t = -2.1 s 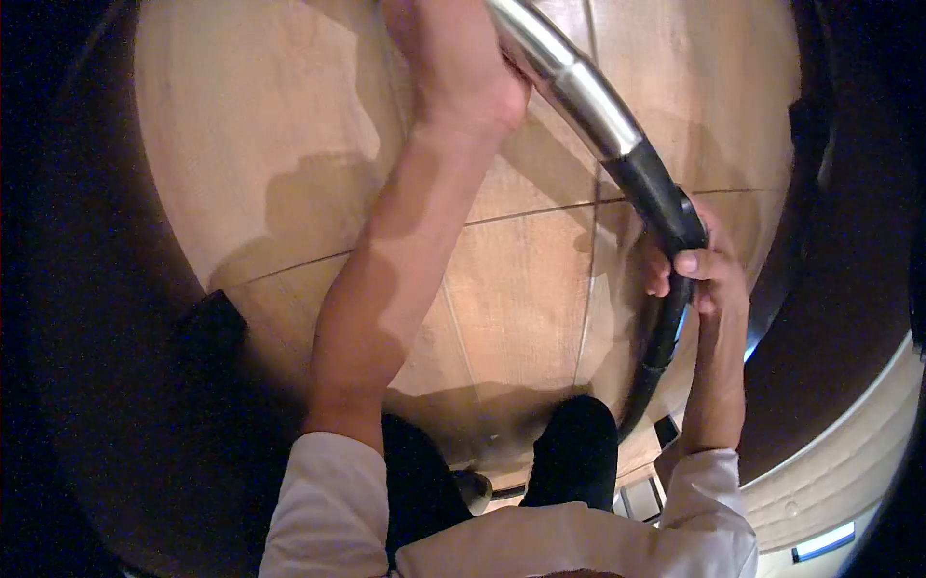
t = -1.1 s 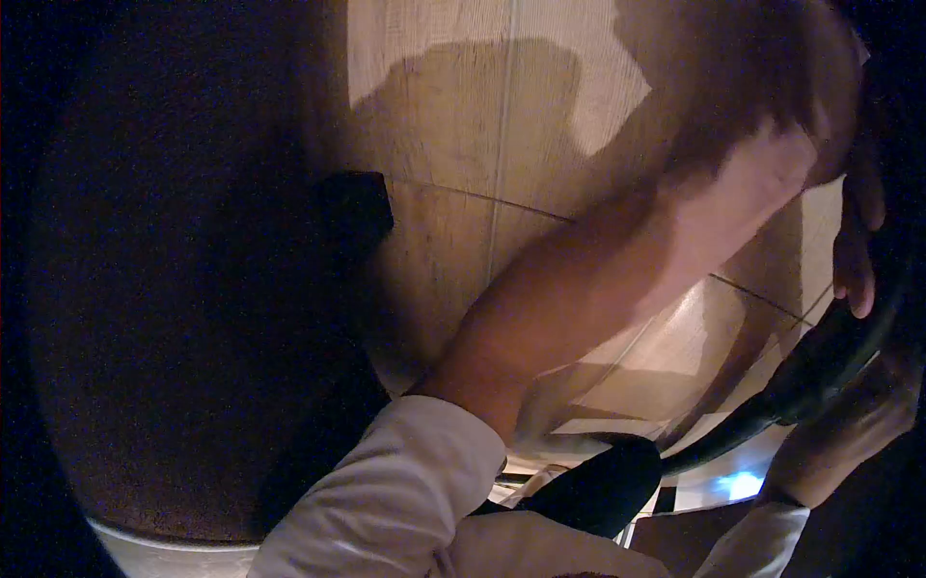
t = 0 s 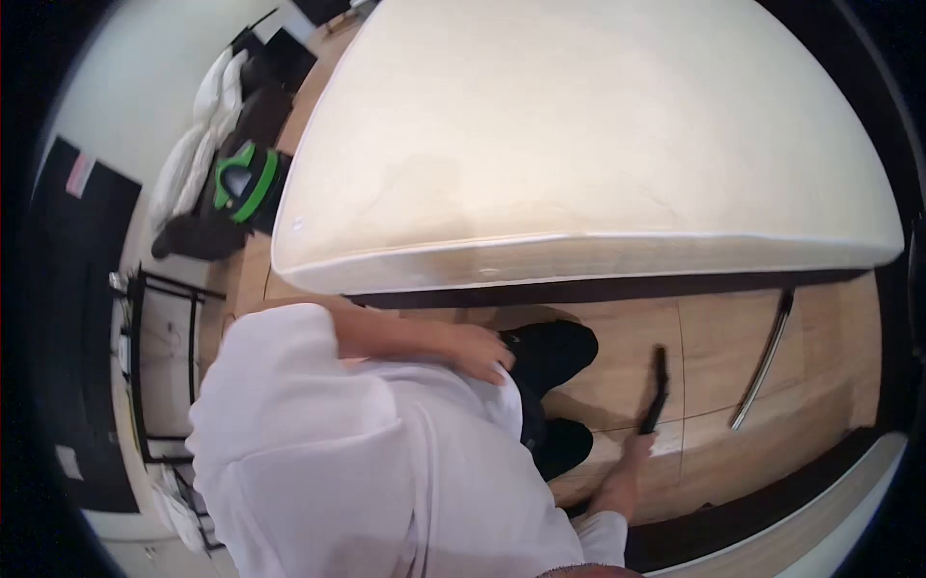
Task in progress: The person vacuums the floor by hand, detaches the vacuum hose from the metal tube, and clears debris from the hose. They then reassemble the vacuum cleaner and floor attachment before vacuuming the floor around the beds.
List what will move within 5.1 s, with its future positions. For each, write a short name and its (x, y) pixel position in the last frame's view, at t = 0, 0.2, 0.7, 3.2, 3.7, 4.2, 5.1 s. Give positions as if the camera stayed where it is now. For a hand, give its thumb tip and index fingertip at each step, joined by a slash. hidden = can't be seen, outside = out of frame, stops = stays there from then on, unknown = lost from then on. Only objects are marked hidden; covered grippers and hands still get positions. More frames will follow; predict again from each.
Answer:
black vacuum hose with handle: (658, 402) (624, 419) (728, 446) hidden hidden hidden (627, 441)
left hand: (502, 379)/(504, 366) (374, 339)/(374, 340) (268, 225)/(266, 233) unknown
right hand: (638, 429)/(658, 426) (611, 449)/(627, 451) (686, 446)/(696, 469) unknown

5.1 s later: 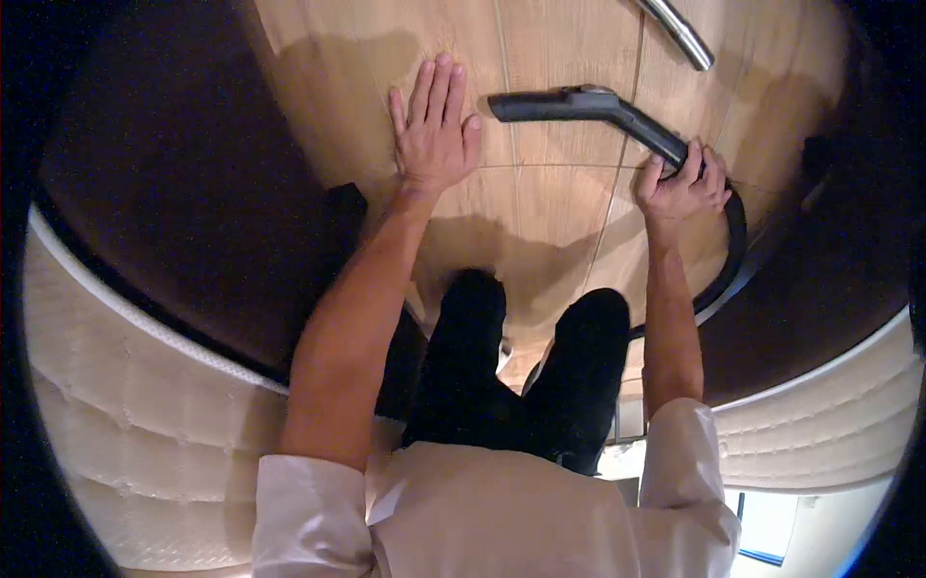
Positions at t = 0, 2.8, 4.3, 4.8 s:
black vacuum hose with handle: (634, 121) (427, 125) outside outside
left hand: (476, 111)/(457, 58) outside unknown
right hand: (655, 148)/(692, 135) (505, 162)/(465, 125) outside unknown

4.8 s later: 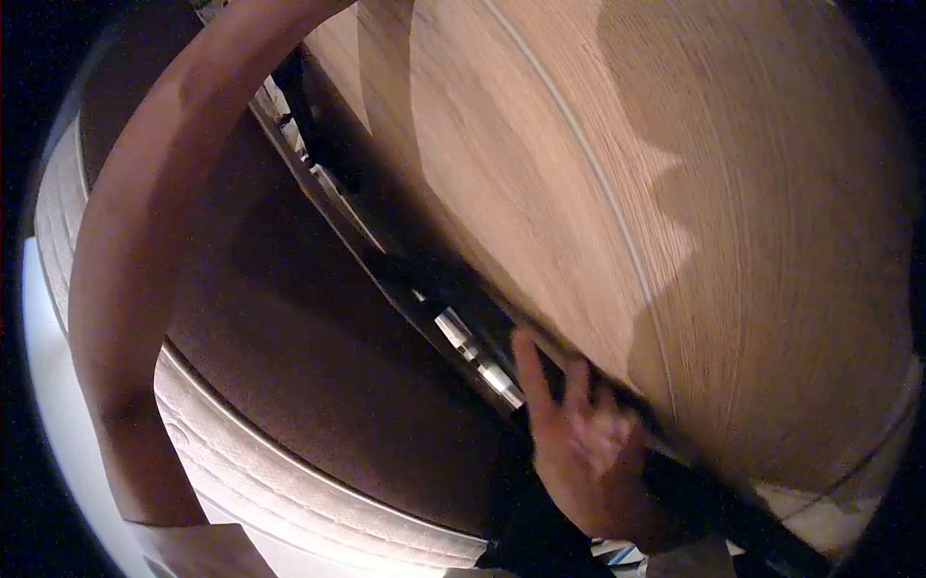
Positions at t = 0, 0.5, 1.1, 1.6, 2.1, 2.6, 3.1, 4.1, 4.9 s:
black vacuum hose with handle: (408, 192) (421, 214) (262, 36) (382, 229) hidden (150, 17) (154, 24) hidden hidden

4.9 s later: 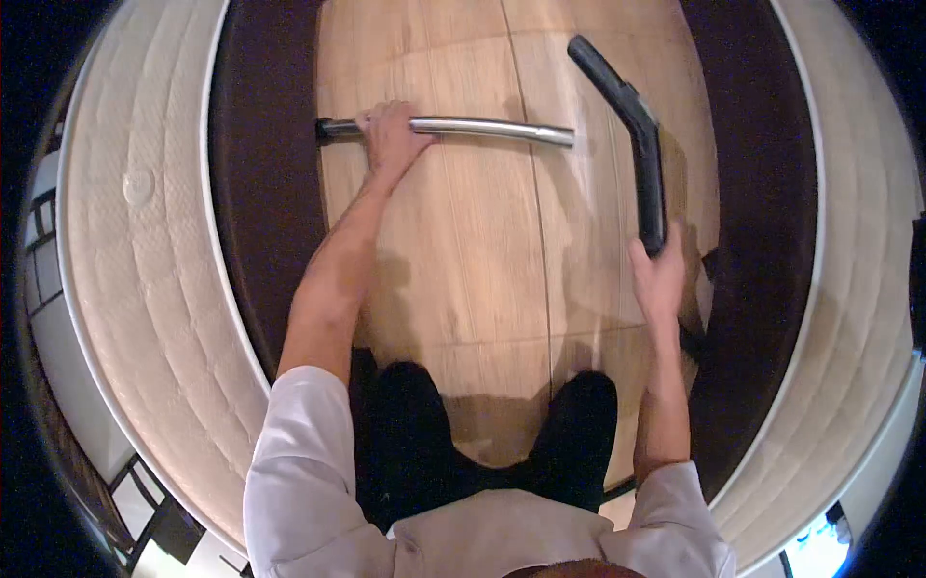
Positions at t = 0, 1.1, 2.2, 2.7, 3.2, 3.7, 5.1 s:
black vacuum hose with handle: (645, 152) (640, 279) (627, 270) (651, 262) (701, 263) (523, 231) hidden
metal vacuum tube: (412, 126) (406, 187) (395, 186) (410, 184) (525, 130) (358, 132) (403, 182)
left hand: (435, 128)/(414, 113) (468, 200)/(459, 189) (452, 203)/(452, 195) (484, 203)/(479, 197) (457, 161)/(426, 134) (439, 186)/(414, 165) (384, 254)/(366, 239)
right hand: (636, 233)/(661, 217) (670, 302)/(670, 277) (657, 287)/(660, 262) (607, 267)/(619, 223) (639, 189)/(653, 167) (446, 154)/(456, 132) (540, 274)/(534, 258)

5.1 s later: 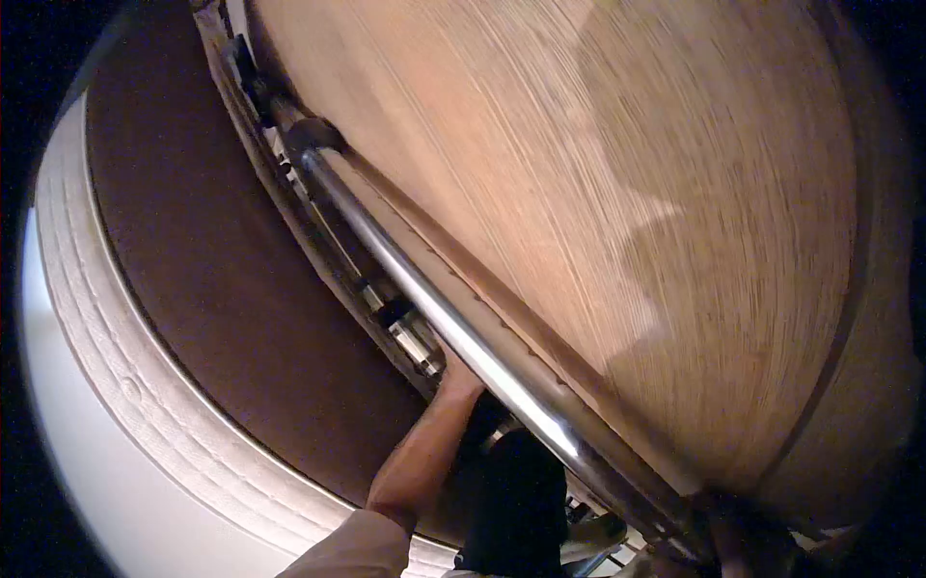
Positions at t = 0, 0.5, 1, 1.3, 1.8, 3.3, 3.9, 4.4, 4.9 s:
black vacuum hose with handle: hidden outside hidden hidden hidden outside (794, 536) hidden outside
metal vacuum tube: (405, 275) (365, 231) (293, 176) (294, 189) (316, 220) (377, 392) (504, 304) (522, 470) (543, 479)
left hand: (484, 312)/(464, 285) (488, 290)/(437, 241) (442, 304)/(389, 241) (434, 311)/(380, 250) (432, 311)/(378, 251) (433, 414)/(451, 439) (571, 294)/(649, 286) (686, 519)/(744, 467) (662, 451)/(705, 474)
right hand: (633, 514)/(663, 456) (444, 406)/(455, 322) (514, 467)/(563, 373) (422, 295)/(426, 177) (459, 383)/(472, 319) outside (706, 512)/(730, 500) outside/(703, 577) outside

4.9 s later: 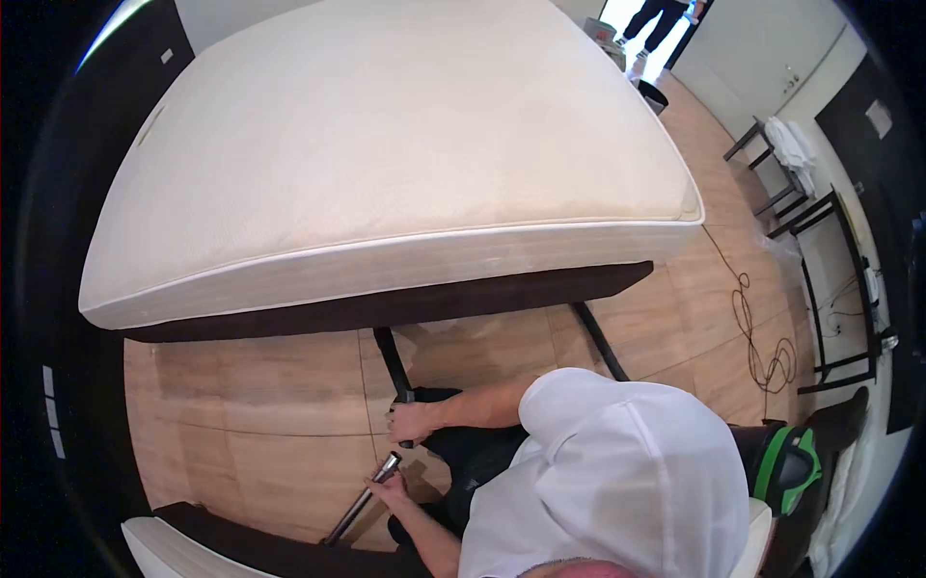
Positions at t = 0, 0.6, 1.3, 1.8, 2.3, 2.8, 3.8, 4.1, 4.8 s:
black vacuum hose with handle: (401, 387) (410, 437) (356, 485) (361, 505) (349, 509) (374, 409) (377, 381) (268, 360) (363, 393)
metal vacuum tube: (359, 506) (365, 531) (412, 498) (412, 498) (390, 507) (377, 512) (339, 498) (348, 496) (316, 531)
left hand: (360, 476)/(371, 461) (379, 482)/(392, 476) (311, 511)/(318, 498) (332, 538)/(324, 529) (297, 550)/(300, 512) (385, 480)/(411, 499) (335, 460)/(342, 456) (355, 457)/(362, 448) (313, 512)/(321, 510)
right hand: (411, 442)/(402, 432) (393, 503)/(391, 488) (398, 478)/(361, 441) (452, 449)/(418, 434) (388, 496)/(366, 476) (410, 415)/(410, 389) (400, 380)/(395, 369) (299, 387)/(307, 389) (394, 405)/(396, 381)

